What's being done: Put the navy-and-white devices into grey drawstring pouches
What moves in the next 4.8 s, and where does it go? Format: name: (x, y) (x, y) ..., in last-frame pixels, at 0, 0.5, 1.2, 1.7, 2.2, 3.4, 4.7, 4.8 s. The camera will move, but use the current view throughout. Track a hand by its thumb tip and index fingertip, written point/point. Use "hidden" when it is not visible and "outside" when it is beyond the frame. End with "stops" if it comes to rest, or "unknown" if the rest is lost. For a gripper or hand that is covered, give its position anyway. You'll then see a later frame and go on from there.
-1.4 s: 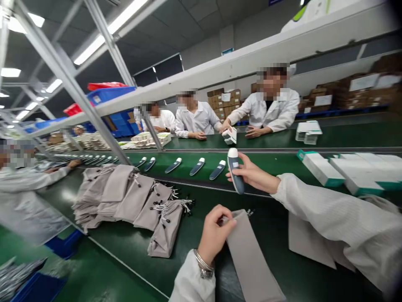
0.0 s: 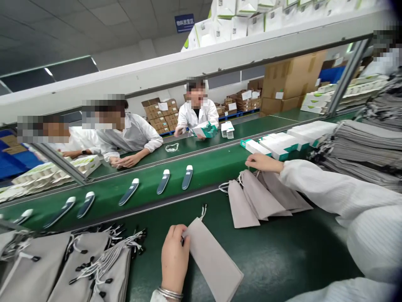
navy-and-white device: (187, 177) (185, 183) (159, 229) hidden hidden hidden hidden hidden
navy-and-white device: (163, 181) (163, 181) (163, 181) (163, 181) (163, 181) (183, 200) hidden hidden
grey drawstring pouch: (214, 260) (207, 256) (209, 270) (223, 262) (283, 183) hidden hidden hidden
grey drawstring pouch: hidden hidden hidden (205, 261) (215, 254) (214, 255) (296, 180) (296, 182)
bundle of grey drawstring pouches: (113, 277) (113, 277) (113, 277) (113, 277) (113, 277) (113, 277) (156, 253) (166, 264)
left hand: (185, 236)/(188, 233) (186, 245)/(189, 245) (195, 237)/(191, 240) (164, 235)/(165, 234) (192, 229)/(191, 225) (193, 232)/(189, 237) (152, 242)/(155, 237) (161, 241)/(166, 241)
right hand: (244, 162)/(244, 165) (189, 181)/(192, 173) (176, 209)/(174, 192) (238, 220)/(245, 237) (269, 148)/(262, 150) (178, 197)/(178, 185) (277, 158)/(275, 161) (273, 158)/(273, 158)

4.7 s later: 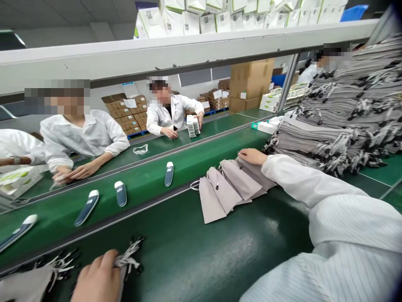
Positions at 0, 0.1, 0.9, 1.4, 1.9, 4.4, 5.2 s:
navy-and-white device: (169, 174) (169, 174) (174, 175) (149, 204) (144, 211) hidden hidden
navy-and-white device: (121, 194) (121, 194) (121, 194) (121, 194) hidden (181, 168) (132, 217)
bundle of grey drawstring pouches: (119, 277) (130, 287) outside outside stops
grey drawstring pouch: hidden hidden (178, 277) (168, 279) (170, 279) hidden hidden
grey drawstring pouch: hidden hidden hidden hidden hidden (170, 265) (168, 279)
left hand: (115, 264)/(120, 257) (126, 261)/(133, 258) (147, 267)/(154, 263) (135, 258)/(141, 258) (132, 257)/(140, 257) (144, 252)/(148, 258) (140, 248)/(136, 259)
right hand: (241, 154)/(240, 156) (238, 154)/(238, 155) (180, 174)/(175, 171) (144, 205)/(140, 182) (139, 212)/(133, 183) (176, 170)/(179, 167) (128, 209)/(123, 198)

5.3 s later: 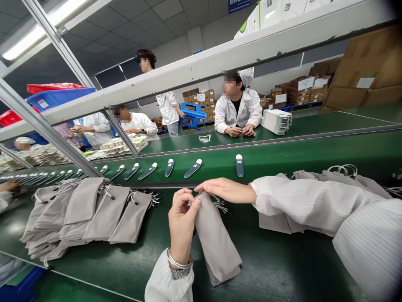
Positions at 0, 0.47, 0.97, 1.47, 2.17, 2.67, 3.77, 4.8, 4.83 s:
navy-and-white device: (239, 165) (239, 165) (239, 165) (264, 162) (209, 190) hidden hidden hidden hidden
navy-and-white device: (192, 169) (192, 169) (192, 169) (192, 169) (192, 169) (192, 169) (239, 161) hidden hidden
grey drawstring pouch: (215, 235) (265, 200) (354, 194) hidden hidden hidden hidden hidden hidden
grey drawstring pouch: hidden (217, 237) (223, 234) (223, 243) (219, 244) (231, 219) hidden hidden hidden
grey drawstring pouch: hidden hidden hidden hidden hidden (214, 250) (221, 245) (216, 235) (215, 236)
left hand: (200, 201)/(197, 205) (203, 204)/(198, 196) (208, 210)/(207, 211) (206, 214)/(208, 217) (209, 205)/(206, 208) (191, 204)/(190, 200) (205, 214)/(209, 219) (210, 200)/(205, 204) (209, 201)/(204, 205)
right hand: (203, 189)/(195, 191) (291, 148)/(285, 164) (322, 152)/(316, 156) (256, 161)/(258, 158) (208, 187)/(203, 182) (262, 168)/(263, 185) (235, 161)/(236, 157) (215, 197)/(205, 191) (219, 200)/(210, 196)

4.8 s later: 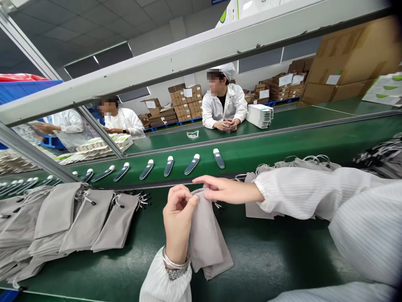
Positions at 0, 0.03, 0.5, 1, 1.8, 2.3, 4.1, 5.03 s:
navy-and-white device: (219, 158) (219, 158) (219, 158) (219, 158) (232, 150) hidden hidden hidden
navy-and-white device: (192, 164) (192, 164) (192, 164) (192, 164) (192, 164) (192, 164) (245, 151) hidden
grey drawstring pouch: (204, 231) (203, 232) (291, 176) (327, 181) hidden hidden hidden hidden
grey drawstring pouch: hidden hidden (214, 227) (210, 225) (209, 234) (206, 227) hidden hidden
grey drawstring pouch: hidden hidden hidden hidden hidden hidden (210, 231) (197, 230)
left hand: (197, 196)/(193, 201) (197, 197)/(192, 202) (206, 201)/(200, 193) (198, 206)/(197, 205) (192, 207)/(190, 213) (195, 193)/(191, 197) (183, 211)/(182, 215) (170, 202)/(165, 207)
right hand: (203, 194)/(193, 188) (207, 195)/(198, 192) (321, 111)/(305, 130) (319, 150)/(318, 152) (225, 149)/(224, 137) (199, 190)/(193, 190) (239, 150)/(243, 150) (214, 191)/(226, 199)

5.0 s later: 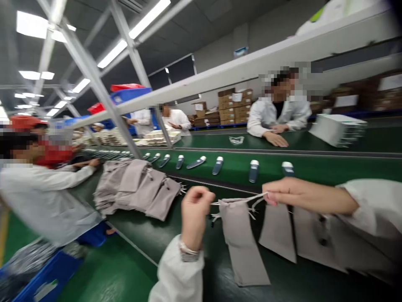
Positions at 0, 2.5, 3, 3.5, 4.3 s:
navy-and-white device: hidden (346, 145) (363, 144) (323, 157) (279, 250)
navy-and-white device: hidden (356, 157) (356, 157) (341, 165) (312, 255)
right hand: (264, 200)/(276, 214) (337, 158)/(333, 145) (352, 158)/(352, 147) (316, 165)/(318, 156) (258, 243)/(255, 218)

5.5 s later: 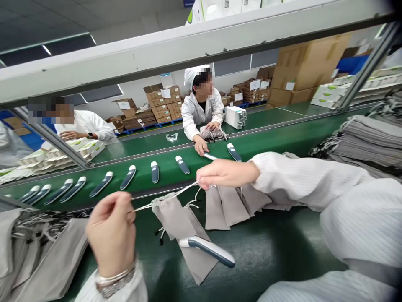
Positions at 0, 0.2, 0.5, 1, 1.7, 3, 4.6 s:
navy-and-white device: (234, 152) hidden hidden hidden (176, 168) hidden hidden
navy-and-white device: (182, 164) (182, 164) (182, 164) (182, 164) (182, 164) (224, 155) hidden
grey drawstring pouch: (175, 218) (201, 195) (248, 191) (252, 195) hidden hidden hidden
grey drawstring pouch: (200, 256) (200, 256) (195, 240) (189, 220) (185, 205) hidden hidden
grey drawstring pouch: hidden hidden hidden hidden hidden (195, 215) (303, 155)
left hand: (141, 193)/(138, 195) (155, 199)/(154, 191) (175, 220)/(175, 215) (172, 210)/(170, 215) (182, 191)/(178, 196) (179, 194)/(182, 194) (174, 200)/(169, 190)
right hand: (198, 186)/(203, 195) (215, 150)/(211, 165) (225, 146)/(222, 153) unknown

